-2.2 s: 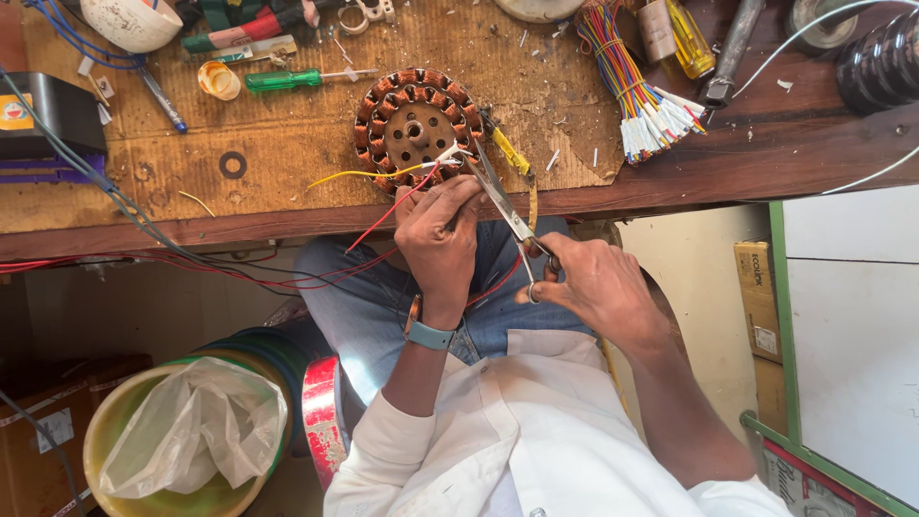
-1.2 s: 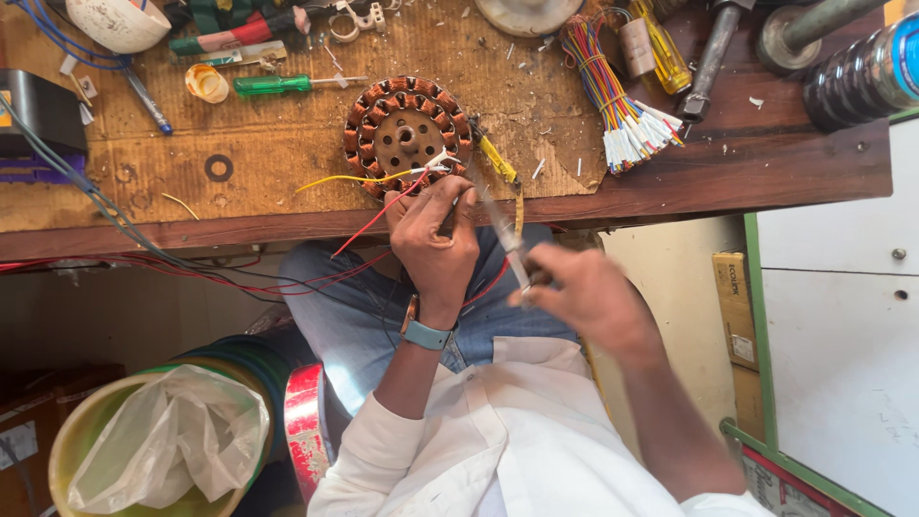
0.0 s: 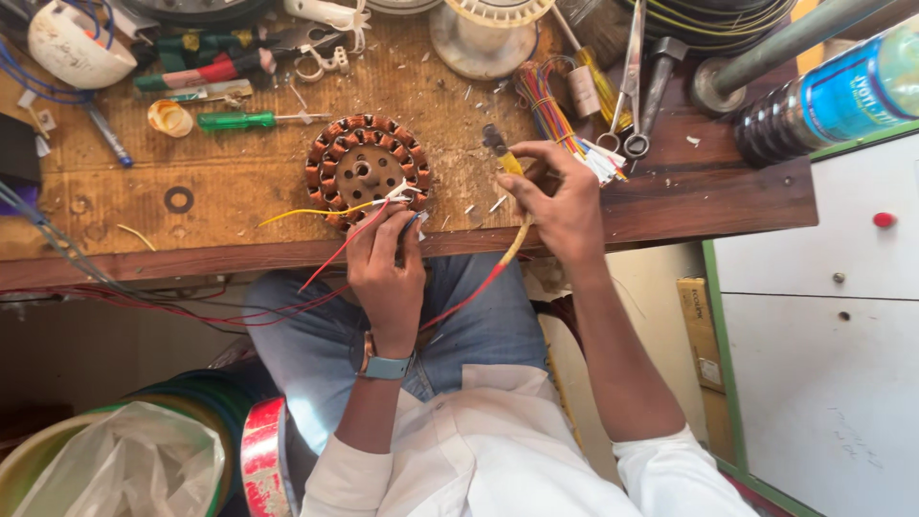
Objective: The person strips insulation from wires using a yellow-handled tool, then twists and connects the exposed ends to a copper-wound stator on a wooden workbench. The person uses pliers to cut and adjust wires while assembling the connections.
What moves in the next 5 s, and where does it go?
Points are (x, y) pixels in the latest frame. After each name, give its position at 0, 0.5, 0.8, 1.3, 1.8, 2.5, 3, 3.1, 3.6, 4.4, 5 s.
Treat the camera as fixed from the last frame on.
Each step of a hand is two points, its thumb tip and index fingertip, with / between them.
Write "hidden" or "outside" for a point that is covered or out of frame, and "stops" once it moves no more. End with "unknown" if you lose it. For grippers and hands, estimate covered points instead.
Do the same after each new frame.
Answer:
yellow-handled tool with red lead: (510, 164) (487, 201) (522, 161) (557, 183) (492, 198) (487, 195) (491, 186) (492, 177) (483, 188) (477, 187) (475, 191)
blue lead wire with white sleeve: (419, 218) (425, 219) (426, 216) (424, 219) (434, 203) (448, 198) (452, 195) stops
thin black lead wire: (237, 325) (232, 327) (235, 329) (238, 331) (244, 323) (260, 315) (274, 317) (275, 318) (276, 311) stops
left hand: (416, 222)/(407, 213) (421, 223)/(413, 213) (426, 223)/(413, 212) (424, 221)/(411, 214) (435, 215)/(429, 201) (451, 200)/(437, 195) (455, 201)/(442, 194) (455, 204)/(444, 195) (453, 197)/(441, 196) stops
right hand: (503, 179)/(511, 153) (494, 199)/(493, 184) (525, 173)/(528, 155) (543, 189)/(550, 172) (489, 201)/(489, 189) (491, 201)/(493, 193) (500, 191)/(503, 190) (502, 187)/(506, 189) (494, 192)/(497, 195) (487, 192)/(490, 199) (487, 193)/(488, 199)

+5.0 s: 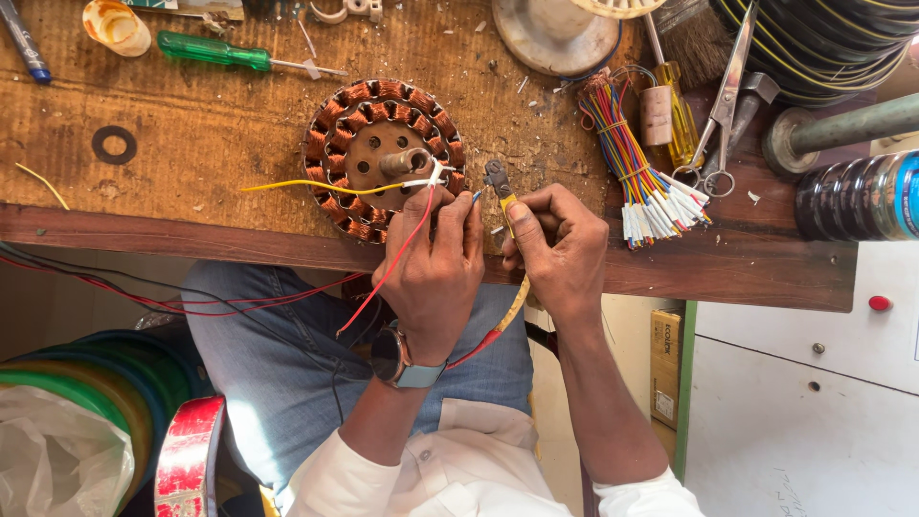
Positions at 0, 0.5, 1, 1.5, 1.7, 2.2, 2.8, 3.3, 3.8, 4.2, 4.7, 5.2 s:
yellow-handled tool with red lead: (507, 203) (508, 202) (506, 201) (505, 202) (505, 202) (505, 203) (504, 203) (520, 182) (539, 177) (532, 171) (509, 195) (503, 204)
blue lead wire with white sleeve: (477, 195) (476, 195) (474, 195) (475, 195) (473, 195) (473, 195) (474, 195) (476, 191) (478, 193) (465, 195) (453, 211) (445, 202)
thin black lead wire: (230, 302) (229, 304) (229, 303) (227, 304) (227, 304) (229, 304) (229, 305) (227, 306) (227, 309) (258, 304) (246, 306) (235, 304)
left hand: (477, 203)/(465, 198) (475, 201)/(464, 201) (474, 202)/(462, 199) (474, 203)/(462, 199) (473, 202)/(462, 199) (473, 202)/(461, 199) (472, 202)/(462, 199) (474, 197)/(464, 194) (477, 199)/(464, 196) (473, 201)/(458, 197) (459, 210)/(448, 189) (454, 202)/(442, 190)
right hand: (514, 205)/(512, 211) (514, 205)/(512, 211) (511, 203)/(510, 212) (511, 203)/(510, 212) (510, 203)/(509, 212) (510, 202)/(510, 213) (510, 203)/(510, 214) (524, 185)/(522, 189) (545, 176)/(538, 184) (540, 169)/(533, 176) (513, 192)/(512, 199) (509, 198)/(508, 205)

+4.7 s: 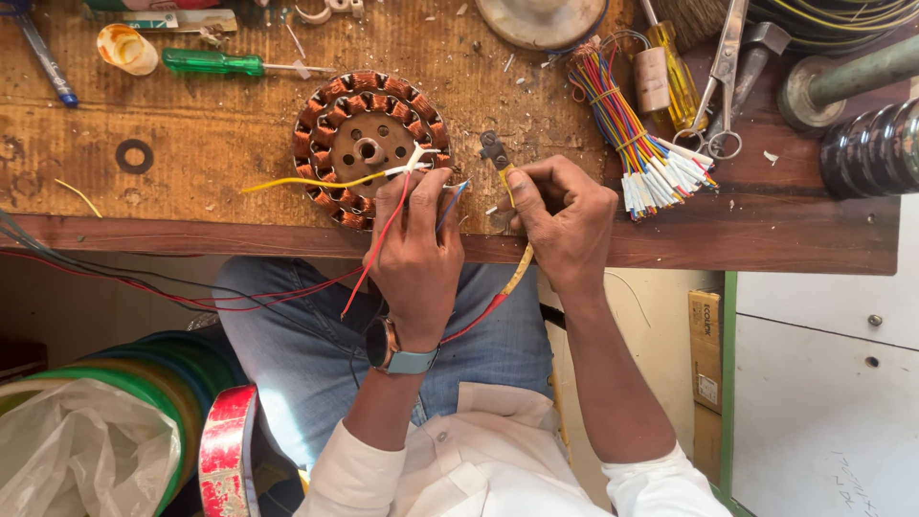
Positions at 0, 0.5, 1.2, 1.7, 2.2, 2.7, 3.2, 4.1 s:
yellow-handled tool with red lead: (507, 175) (501, 185) (529, 149) (530, 155) (523, 162) stops
blue lead wire with white sleeve: (455, 197) (447, 188) (449, 190) (419, 238) (434, 233) (439, 226) (437, 218) (415, 225)
thin black lead wire: (258, 297) (249, 296) (253, 298) (236, 300) (228, 291) (221, 303) (222, 312) (177, 340)
left hand: (457, 195)/(443, 174) (452, 186)/(439, 175) (458, 189)/(440, 163) (393, 327)/(373, 311) (360, 273)/(356, 267) (373, 302)/(365, 286) (390, 343)/(394, 353) (340, 330)/(325, 309)
right hand: (512, 172)/(512, 179) (508, 179)/(508, 186) (539, 138)/(537, 142) (582, 147)/(575, 142) (414, 316)/(398, 306) (387, 298)/(377, 282) (409, 304)/(399, 293) (427, 304)/(391, 302)

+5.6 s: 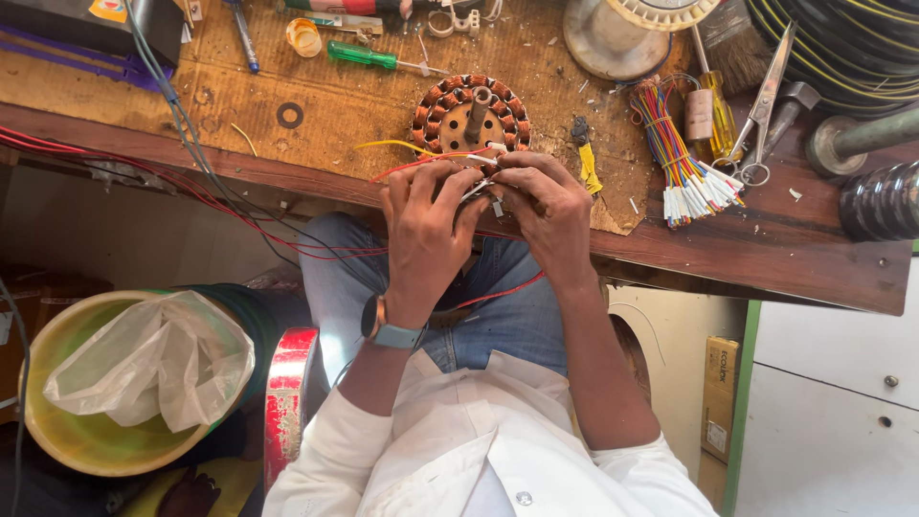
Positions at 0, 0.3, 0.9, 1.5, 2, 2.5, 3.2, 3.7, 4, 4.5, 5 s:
blue lead wire with white sleeve: (475, 190) (454, 194) (467, 187) (453, 194) (467, 192) (457, 201) (457, 214) (449, 216) (447, 216) (451, 217) (457, 211)
left hand: (482, 201)/(472, 176) (456, 197)/(452, 183) (466, 192)/(459, 175) (467, 195)/(462, 179) (467, 193)/(463, 181) (471, 202)/(461, 182) (452, 220)/(446, 207) (446, 220)/(439, 205) (436, 223)/(432, 207) (444, 224)/(442, 213) (443, 216)/(450, 203)
right hand: (495, 187)/(499, 171) (489, 191)/(494, 176) (479, 194)/(480, 182) (478, 198)/(480, 185) (475, 197)/(483, 183) (478, 198)/(484, 189) (468, 206)/(474, 202) (461, 223)/(470, 212) (461, 223)/(469, 213) (461, 226)/(472, 215) (469, 216)/(479, 203)

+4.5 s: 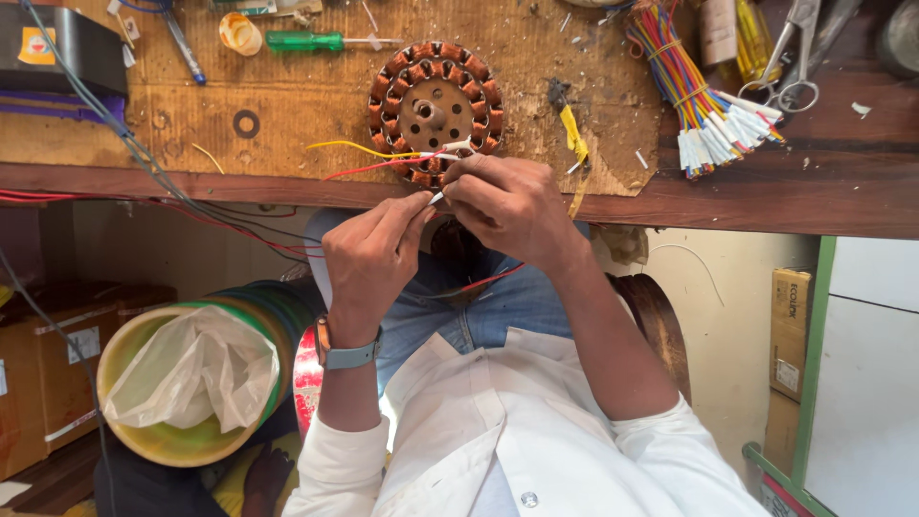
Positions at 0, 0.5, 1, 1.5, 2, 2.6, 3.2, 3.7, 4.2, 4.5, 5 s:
blue lead wire with white sleeve: (437, 198) (444, 189) (452, 153) (450, 140) (461, 163) (459, 170) (446, 164) (437, 165) (449, 160) (453, 148) (447, 149)
left hand: (430, 207)/(424, 196) (430, 197)/(433, 183) (440, 155)/(430, 140) (437, 140)/(426, 128) (457, 167)/(455, 143) (456, 173)/(446, 159) (440, 159)/(431, 147) (440, 179)/(421, 144) (434, 172)/(426, 159) (440, 160)/(432, 149) (443, 167)/(422, 138)
right hand: (450, 206)/(457, 194) (456, 194)/(464, 178) (513, 184)/(522, 175) (674, 149)/(675, 146) (632, 146)/(635, 147) (625, 151)/(625, 155) (650, 166)/(631, 163) (641, 149)/(628, 157) (646, 156)/(633, 158) (645, 156)/(633, 160) (642, 150)/(635, 157)

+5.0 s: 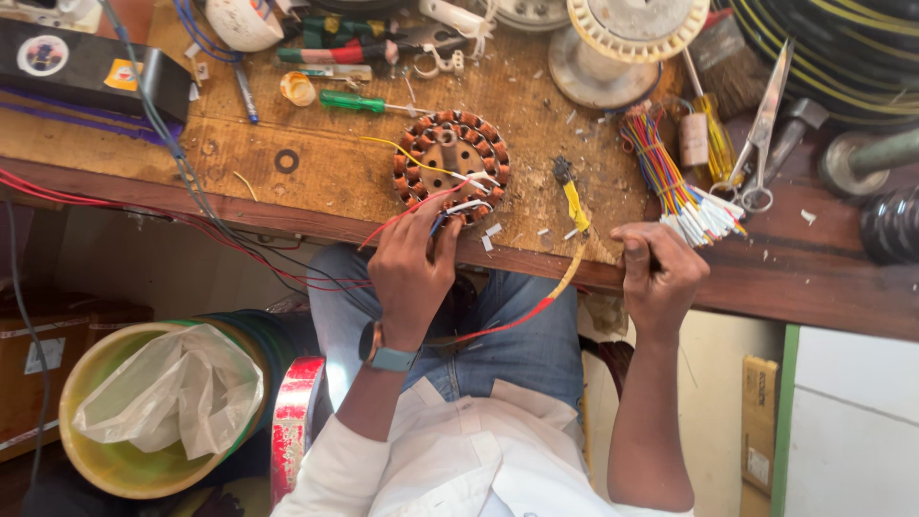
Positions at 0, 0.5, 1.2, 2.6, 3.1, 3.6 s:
blue lead wire with white sleeve: (458, 208) (433, 217) stops
pale lighter: (340, 72) (340, 72) (340, 72) (340, 72) (325, 64) (442, 347)
left hand: (453, 223)/(439, 196) (325, 282)/(321, 275) (328, 69)/(334, 47) (320, 50)/(330, 5) (312, 56)/(325, 38) (384, 335)/(424, 300)
right hand: (630, 230)/(623, 236) (625, 218)/(624, 223) (621, 210)/(626, 216) (619, 207)/(621, 213) (618, 211)/(620, 217) (491, 358)/(482, 319)

